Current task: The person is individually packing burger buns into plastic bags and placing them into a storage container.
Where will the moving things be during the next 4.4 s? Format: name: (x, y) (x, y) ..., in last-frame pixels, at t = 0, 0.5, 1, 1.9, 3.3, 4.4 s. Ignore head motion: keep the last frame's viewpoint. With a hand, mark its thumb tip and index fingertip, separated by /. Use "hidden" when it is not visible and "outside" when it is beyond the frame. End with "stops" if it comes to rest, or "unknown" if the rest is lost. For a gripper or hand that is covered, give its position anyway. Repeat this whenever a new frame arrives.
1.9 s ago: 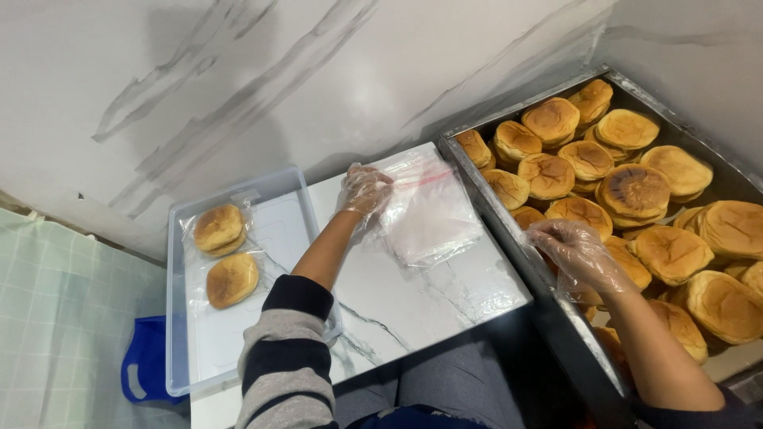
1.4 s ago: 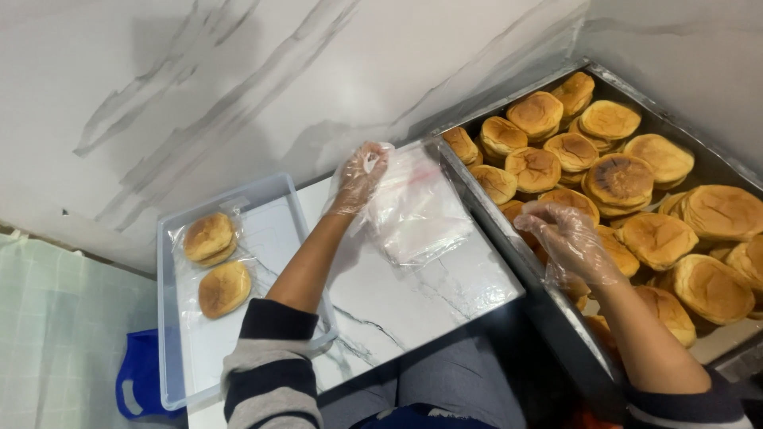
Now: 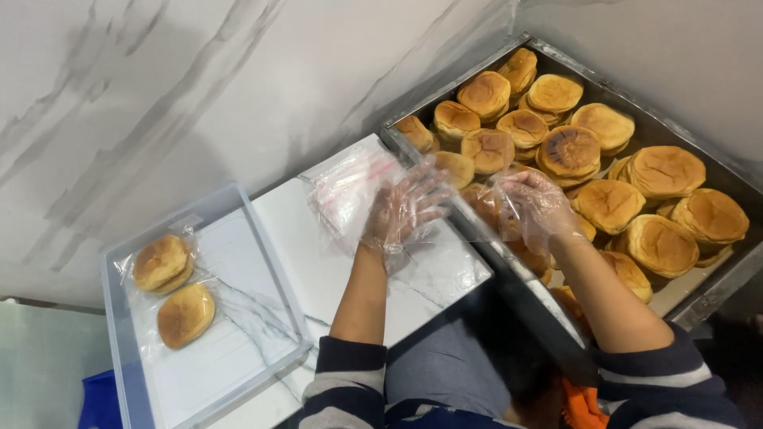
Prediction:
clear plastic bag: (467, 203) (454, 213) (453, 211) (453, 220) (457, 223) (453, 232)
left hand: (390, 177)/(427, 158) (402, 198)/(419, 181) (408, 193)/(425, 181) (404, 184)/(421, 170) (408, 179)/(426, 164) (416, 167)/(442, 159)
right hand: (506, 185)/(509, 179) (484, 204)/(481, 194) (483, 200)/(482, 196) (481, 207)/(477, 199) (496, 193)/(474, 195) (489, 198)/(463, 193)

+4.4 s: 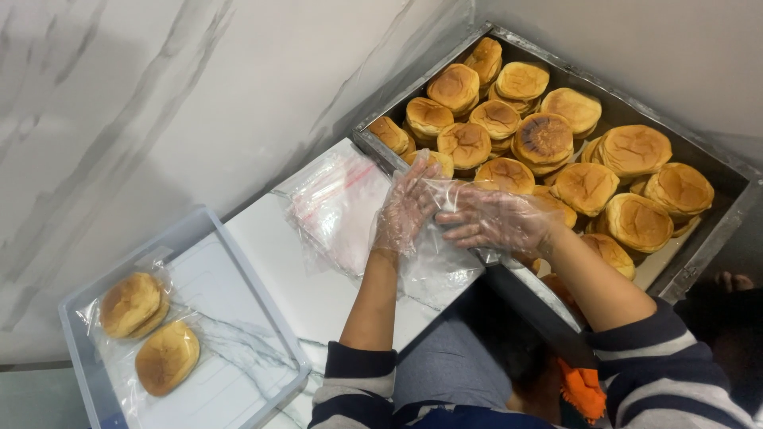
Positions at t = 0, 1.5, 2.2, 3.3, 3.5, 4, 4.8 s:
clear plastic bag: (441, 232) (434, 239) (430, 222) (431, 218) (430, 216) (427, 215) (434, 222)
golden burger bun: hidden hidden (516, 234) (516, 234) (516, 234) (546, 216) (499, 190)
left hand: (396, 171)/(421, 159) (393, 177)/(410, 186) (375, 183)/(387, 184) (371, 185)/(382, 182) (372, 185)/(383, 183) (370, 186)/(380, 182) (390, 187)/(402, 185)
right hand: (475, 195)/(447, 191) (483, 185)/(439, 200) (530, 156)/(492, 161) (516, 205)/(521, 213) (513, 203)/(519, 209) (551, 194)/(558, 195) (520, 181)/(522, 164)

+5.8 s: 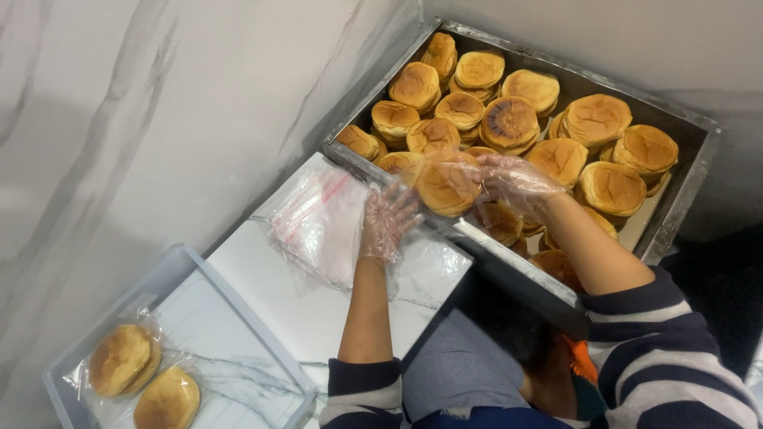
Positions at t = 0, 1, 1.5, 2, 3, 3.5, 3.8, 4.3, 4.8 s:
clear plastic bag: (429, 203) (429, 208) (428, 215) (428, 213) (435, 215) (423, 242) (417, 248) (417, 251) (413, 261)
golden burger bun: (449, 184) (444, 192) (444, 194) (443, 195) (439, 203) (426, 240) (419, 246) (419, 248) (418, 260)
left hand: (375, 192)/(397, 182) (398, 193)/(407, 186) (393, 192)/(407, 182) (392, 189)/(416, 178) (368, 206)/(402, 194) (386, 224)/(390, 216) (378, 237)/(381, 233) (392, 242)/(399, 239) (370, 261)/(373, 262)
right hand: (473, 178)/(473, 164) (463, 182)/(460, 172) (465, 180)/(460, 171) (465, 183)/(458, 174) (460, 168)/(465, 172) (453, 196)/(456, 194) (452, 203)/(456, 199) (454, 217)/(456, 209) (440, 228)/(436, 216)

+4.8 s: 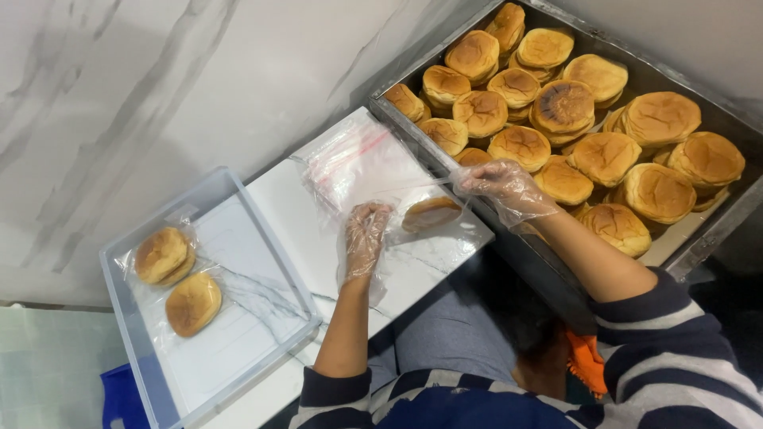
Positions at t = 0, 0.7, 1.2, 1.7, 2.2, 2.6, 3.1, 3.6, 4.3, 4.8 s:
clear plastic bag: (427, 214) (427, 213) (428, 211) (392, 225) (183, 282) (189, 288) stops
golden burger bun: (432, 214) (430, 214) (431, 212) (393, 228) (189, 280) (192, 287) stops
left hand: (386, 207)/(389, 209) (378, 206)/(378, 214) (393, 213)/(389, 211) (360, 202)/(365, 204) (132, 285)/(140, 283) (162, 303)/(132, 303) (143, 280)/(111, 283) (336, 171)/(326, 168) (355, 175)/(316, 172) (352, 174)/(317, 169)
right hand: (460, 189)/(459, 177) (462, 186)/(453, 179) (468, 186)/(460, 183) (458, 190)/(458, 179) (460, 178)/(460, 181) (461, 176)/(459, 176) (463, 176)/(459, 173) (468, 172)/(474, 165) (478, 174)/(479, 170) (479, 179)/(479, 174)

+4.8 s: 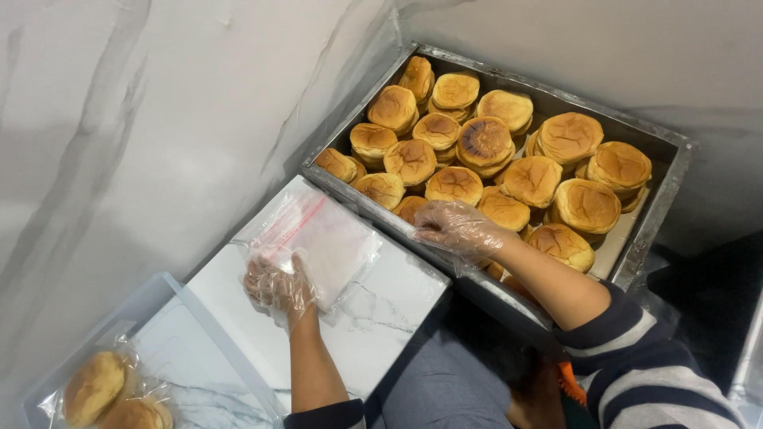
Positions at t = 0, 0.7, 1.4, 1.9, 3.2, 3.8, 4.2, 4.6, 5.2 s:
clear plastic bag: (317, 247) (317, 247) (317, 247) (317, 247) (325, 259) (379, 295) (385, 295) (383, 293) (386, 251)
left hand: (295, 254)/(258, 255) (284, 256)/(262, 260) (295, 256)/(267, 256) (291, 260)/(280, 263) (272, 253)/(266, 254) (372, 290)/(340, 265) (358, 280)/(345, 270) (357, 276)/(358, 279) (337, 218)/(309, 198)
right hand: (416, 241)/(418, 233) (417, 241)/(418, 234) (414, 242)/(418, 234) (415, 241)/(418, 234) (416, 241)/(416, 232) (414, 241)/(416, 232) (412, 240)/(414, 234) (412, 239)/(411, 230) (426, 197)/(430, 194)

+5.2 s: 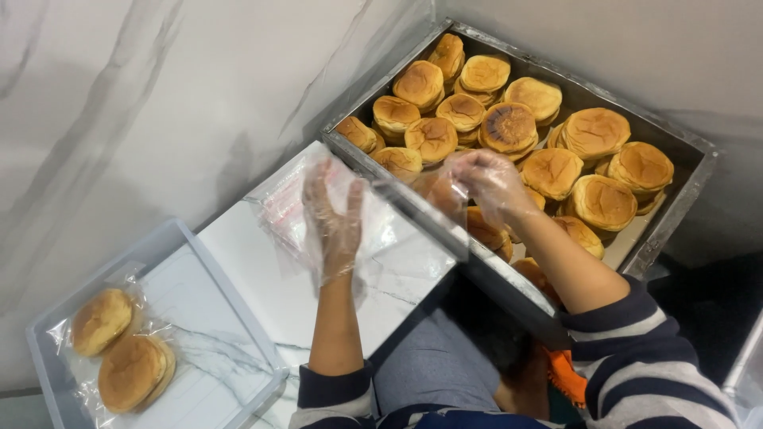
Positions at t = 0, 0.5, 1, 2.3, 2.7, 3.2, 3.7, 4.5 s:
clear plastic bag: (403, 220) (414, 192) (421, 222) (418, 212) (417, 220) (417, 218) (419, 218) (421, 232)
left hand: (365, 177)/(338, 155) (354, 193)/(382, 168) (391, 200)/(403, 177) (367, 198)/(383, 180) (366, 196)/(380, 176) (366, 198)/(379, 176) (367, 199)/(381, 177) (371, 195)/(388, 177)
right hand: (452, 170)/(456, 168) (465, 162)/(468, 159) (448, 183)/(455, 172) (455, 188)/(449, 186) (454, 185)/(446, 184) (458, 182)/(434, 186) (440, 192)/(446, 191) (444, 185)/(421, 186)

